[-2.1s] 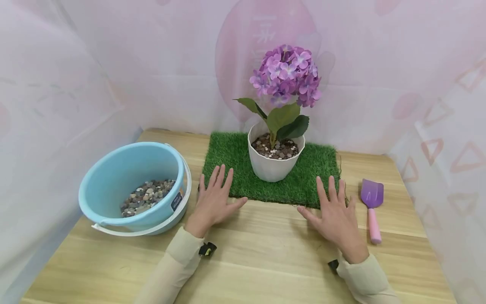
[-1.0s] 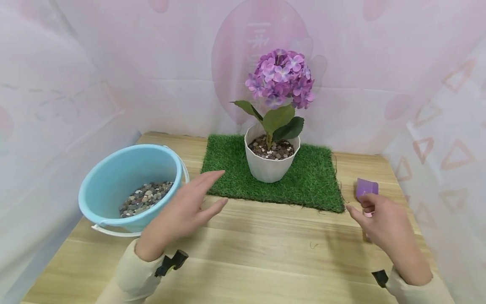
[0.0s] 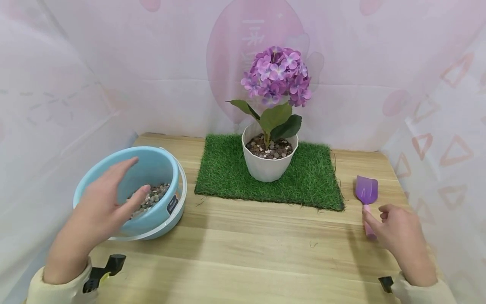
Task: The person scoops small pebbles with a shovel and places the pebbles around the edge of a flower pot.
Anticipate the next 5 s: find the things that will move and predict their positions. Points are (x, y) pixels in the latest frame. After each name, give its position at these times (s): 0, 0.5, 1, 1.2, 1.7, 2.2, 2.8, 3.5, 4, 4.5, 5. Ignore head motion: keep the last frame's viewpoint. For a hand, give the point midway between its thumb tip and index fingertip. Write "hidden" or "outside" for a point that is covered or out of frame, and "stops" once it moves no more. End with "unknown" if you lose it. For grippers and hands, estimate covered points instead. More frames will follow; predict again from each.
light blue plastic bucket: (132, 193) (132, 193) (132, 193) (132, 193) (132, 194) (132, 193) (132, 192) (132, 192) (133, 193) (139, 199) (151, 203)
purple shovel with pink handle: (367, 204) (367, 204) (367, 204) (369, 205) (367, 204) (369, 204) (369, 201) (373, 198) (371, 195) (368, 193) (363, 192)
left hand: (139, 174) (99, 169) (78, 169) (83, 168) (95, 165) (94, 164) (96, 165) (97, 165) (96, 166) (101, 169) (113, 171)
right hand: (363, 210) (367, 212) (366, 214) (363, 217) (359, 220) (363, 220) (366, 216) (373, 205) (372, 202) (371, 199) (367, 199)

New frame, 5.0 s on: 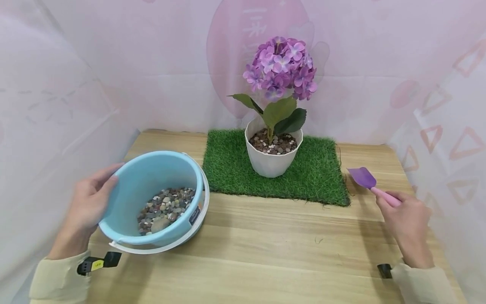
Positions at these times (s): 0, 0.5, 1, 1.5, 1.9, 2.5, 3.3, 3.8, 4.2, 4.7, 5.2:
light blue plastic bucket: (154, 201) (170, 205) (186, 207) (198, 209) (208, 210) (220, 211) (224, 209) (227, 208) (229, 207) (233, 203) (237, 200)
purple shovel with pink handle: (373, 189) (369, 187) (367, 186) (367, 185) (365, 184) (360, 182) (340, 180) (317, 176) (300, 174) (278, 178) (267, 182)
left hand: (115, 169) (132, 169) (150, 170) (163, 170) (174, 170) (185, 169) (192, 166) (197, 163) (199, 161) (202, 159) (203, 157)
right hand: (374, 195) (371, 192) (369, 191) (369, 191) (368, 189) (366, 188) (350, 186) (329, 182) (309, 179) (285, 180) (267, 186)

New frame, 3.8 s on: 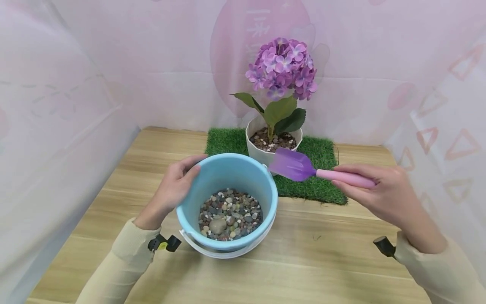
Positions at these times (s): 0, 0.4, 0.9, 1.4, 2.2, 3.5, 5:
light blue plastic bucket: (228, 204) (229, 203) (233, 200) stops
purple shovel with pink handle: (317, 173) (300, 170) (279, 175) (268, 179) (258, 185) (240, 190) (238, 192)
left hand: (199, 160) (201, 158) (204, 156) (205, 154) stops
right hand: (329, 179) (309, 176) (286, 177) (268, 182) (256, 189) (234, 192) (239, 192)

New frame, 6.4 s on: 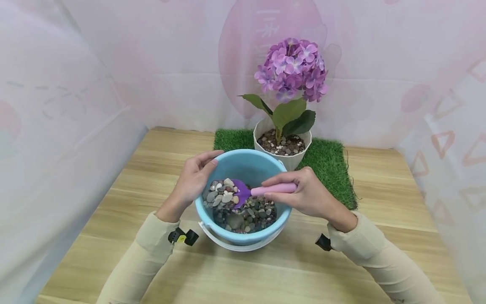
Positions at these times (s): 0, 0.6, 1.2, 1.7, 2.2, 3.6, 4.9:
purple shovel with pink handle: (251, 193) (258, 188) (266, 186) (270, 184) (276, 180) (293, 168) (304, 151)
scoop of small pebbles: (222, 193) (229, 186) (237, 183) (241, 179) (246, 175) (264, 160) (279, 143)
right hand: (259, 192) (265, 190) (274, 189) (278, 187) (284, 184) (303, 171) (310, 153)

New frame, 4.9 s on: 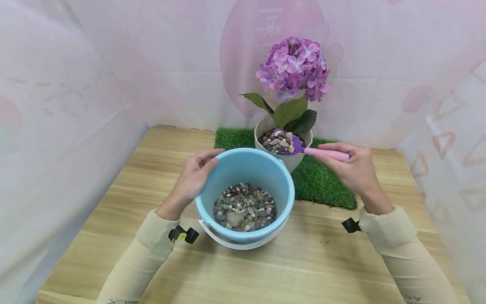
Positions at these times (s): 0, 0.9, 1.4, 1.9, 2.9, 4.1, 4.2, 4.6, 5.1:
purple shovel with pink handle: (305, 150) (299, 148) (292, 146) (289, 142) (293, 140) (300, 140) (302, 140) (304, 139) (301, 145)
scoop of small pebbles: (279, 142) (277, 142) (273, 140) (272, 140) (269, 140) stops
right hand: (311, 152) (300, 149) (290, 147) (286, 142) (290, 140) (297, 142) (299, 143) (303, 142) (304, 147)

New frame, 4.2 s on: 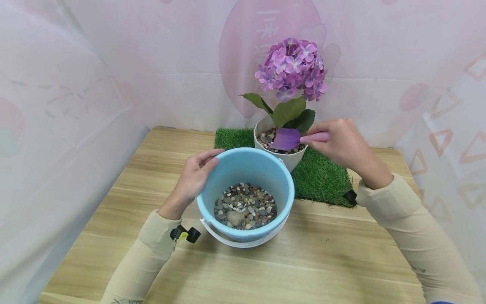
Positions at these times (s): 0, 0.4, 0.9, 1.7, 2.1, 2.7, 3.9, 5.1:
purple shovel with pink handle: (301, 139) (303, 138) (300, 144) (290, 163) (285, 174) (275, 181) (259, 189) (243, 190)
right hand: (298, 142) (302, 141) (302, 146) (293, 165) (282, 176) (270, 183) (254, 189) (239, 190)

